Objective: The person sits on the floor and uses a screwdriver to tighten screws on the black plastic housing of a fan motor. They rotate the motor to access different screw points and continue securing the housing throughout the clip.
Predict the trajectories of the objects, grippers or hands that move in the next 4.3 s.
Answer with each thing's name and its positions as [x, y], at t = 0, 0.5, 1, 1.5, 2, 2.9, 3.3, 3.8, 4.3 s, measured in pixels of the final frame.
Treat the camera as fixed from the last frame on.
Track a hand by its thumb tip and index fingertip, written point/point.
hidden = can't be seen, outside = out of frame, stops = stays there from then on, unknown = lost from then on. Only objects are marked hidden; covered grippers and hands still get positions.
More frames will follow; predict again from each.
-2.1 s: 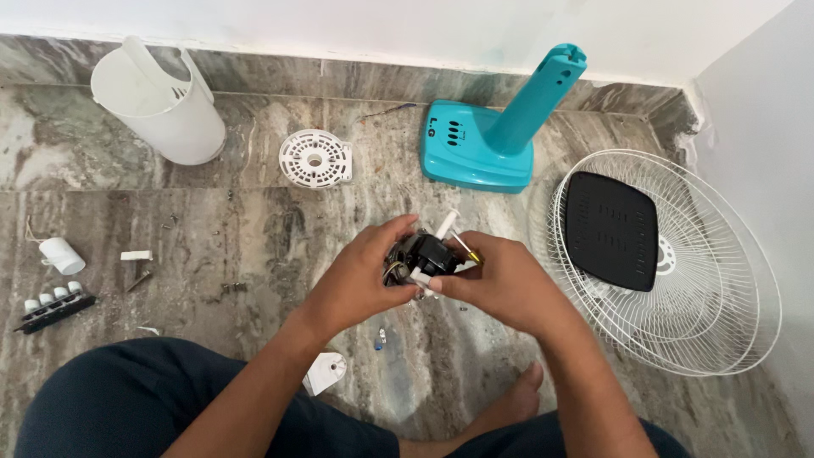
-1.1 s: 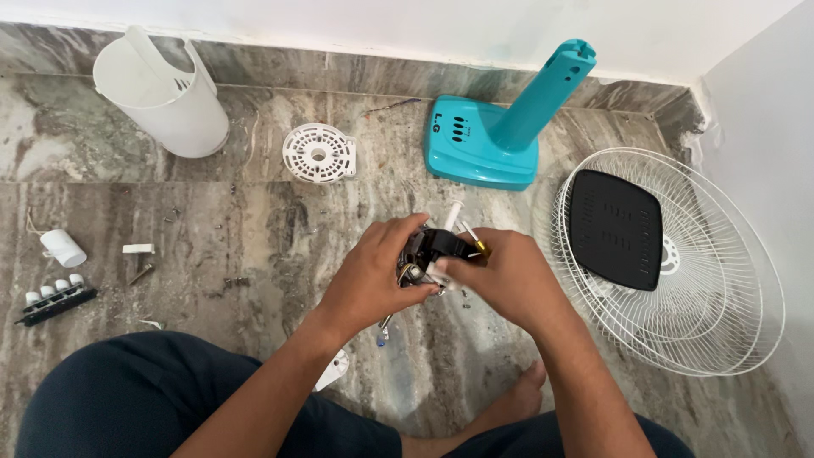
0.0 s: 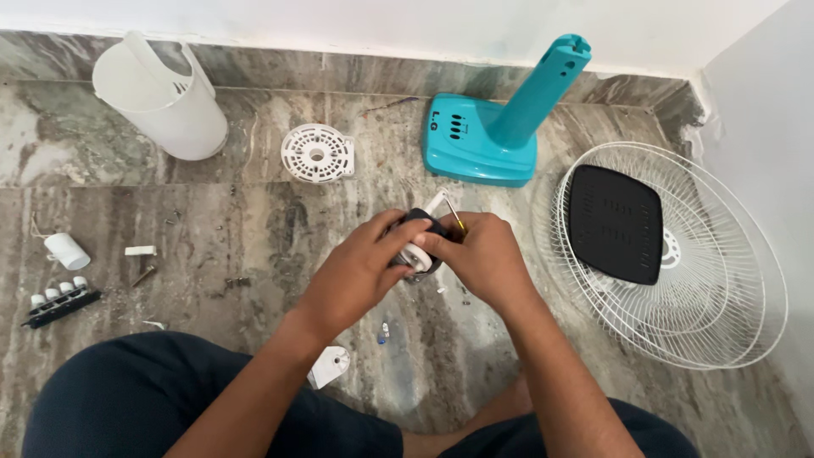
yellow-handled screwdriver: [462, 226] [467, 236] [465, 239] [463, 237] [464, 235] [511, 226] [478, 266] [487, 246] [508, 213]
left hand: [410, 273]/[425, 222] [384, 263]/[413, 214] [397, 271]/[415, 219] [412, 276]/[413, 218] [407, 282]/[413, 221] stops
right hand: [420, 238]/[435, 240] [430, 262]/[434, 256] [428, 264]/[437, 261] [428, 267]/[433, 263] [431, 258]/[430, 258] [476, 243]/[476, 242] [470, 290]/[471, 283] [467, 267]/[475, 268] [459, 223]/[465, 220]

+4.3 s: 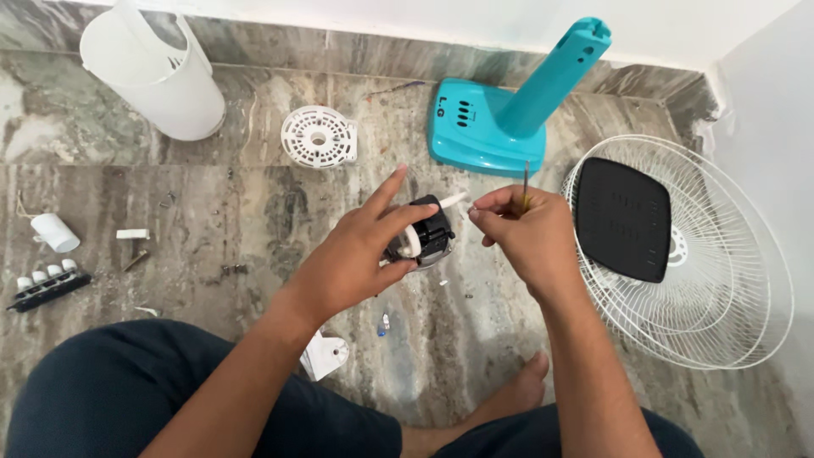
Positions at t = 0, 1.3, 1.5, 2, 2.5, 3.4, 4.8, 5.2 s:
black fan motor assembly: [425, 233] [408, 219] [408, 219] [411, 221] [417, 223] [425, 225] [417, 222] [417, 223]
yellow-handled screwdriver: [524, 204] [455, 242] [455, 246] [525, 215] [502, 203] [505, 174] [461, 192] [463, 197]
small metal screw: [472, 210] hidden hidden [430, 225] [434, 226] [442, 229] hidden hidden
left hand: [412, 270]/[434, 211] [412, 256]/[411, 188] [411, 255]/[410, 188] [407, 255]/[408, 190] [413, 262]/[416, 196] [418, 264]/[426, 201] [416, 259]/[418, 195] [415, 264]/[419, 196]
right hand: [472, 212]/[478, 210] [438, 243]/[425, 223] [437, 255]/[427, 226] [517, 218]/[529, 160] [508, 198]/[510, 153] [491, 193]/[481, 177] [453, 209]/[470, 160] [457, 206]/[470, 170]

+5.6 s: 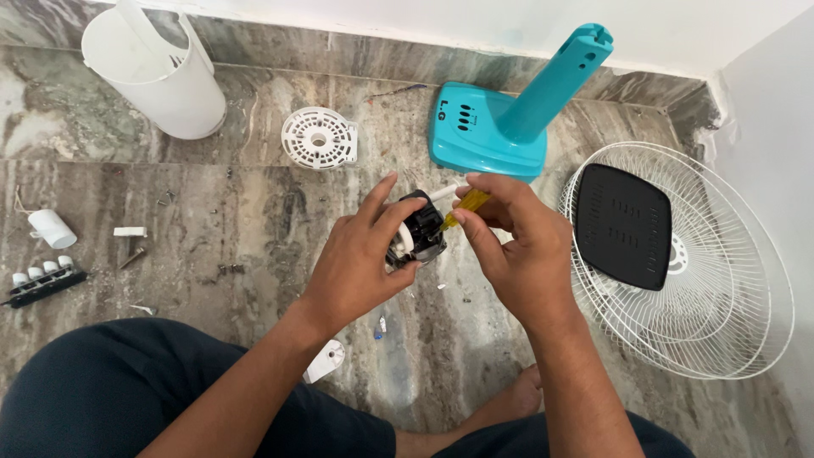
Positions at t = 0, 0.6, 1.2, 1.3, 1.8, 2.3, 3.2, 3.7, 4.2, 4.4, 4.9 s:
right hand: [457, 215]/[473, 176] [456, 216]/[468, 179] [455, 216]/[467, 179] [455, 218]/[470, 179] [460, 218]/[469, 181] [462, 217]/[468, 183] [459, 222]/[464, 192] [462, 223]/[467, 191] [468, 215]/[469, 187] [467, 213]/[475, 190] [481, 203]/[474, 176]

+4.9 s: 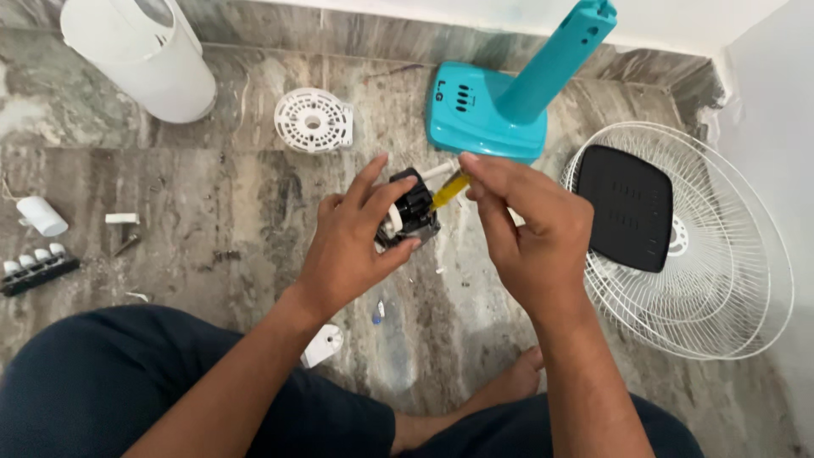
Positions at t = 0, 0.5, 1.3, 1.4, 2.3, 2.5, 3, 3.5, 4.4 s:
yellow-handled screwdriver: [449, 190] [454, 197] [453, 197] [447, 191] [352, 361] [352, 361] [368, 310] [381, 319] [522, 173]
right hand: [475, 183]/[468, 155] [463, 186]/[475, 171] [468, 186]/[487, 192] [453, 198]/[472, 202] [405, 305]/[409, 307] [404, 322]/[399, 308] [378, 328]/[374, 303] [384, 328]/[382, 306] [535, 163]/[577, 134]

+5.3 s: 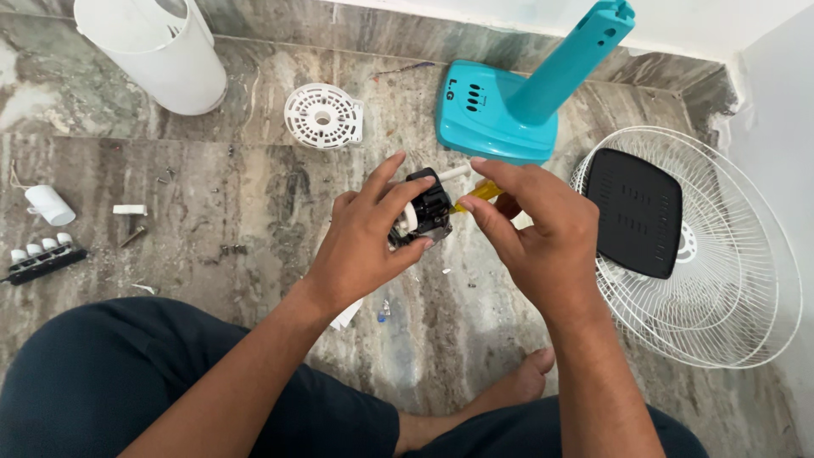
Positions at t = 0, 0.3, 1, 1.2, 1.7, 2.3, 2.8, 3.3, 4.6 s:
right hand: [461, 204]/[477, 163] [462, 202]/[478, 158] [470, 195]/[481, 157] [464, 197]/[475, 157] [485, 188]/[499, 167] [475, 184]/[498, 172] [473, 185]/[507, 188] [482, 185]/[479, 155] [480, 179]/[492, 164]

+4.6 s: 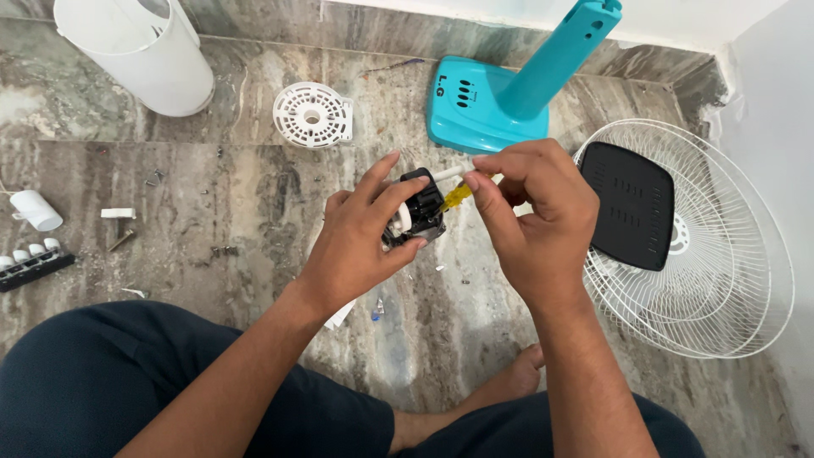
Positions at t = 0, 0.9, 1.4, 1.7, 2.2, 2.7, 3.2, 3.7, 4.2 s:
right hand: [469, 175]/[480, 159] [459, 182]/[485, 177] [465, 182]/[481, 165] [468, 182]/[473, 162] [470, 188]/[478, 171] [464, 182]/[473, 161] [469, 179]/[468, 152] [474, 179]/[474, 157] [475, 182]/[474, 161]

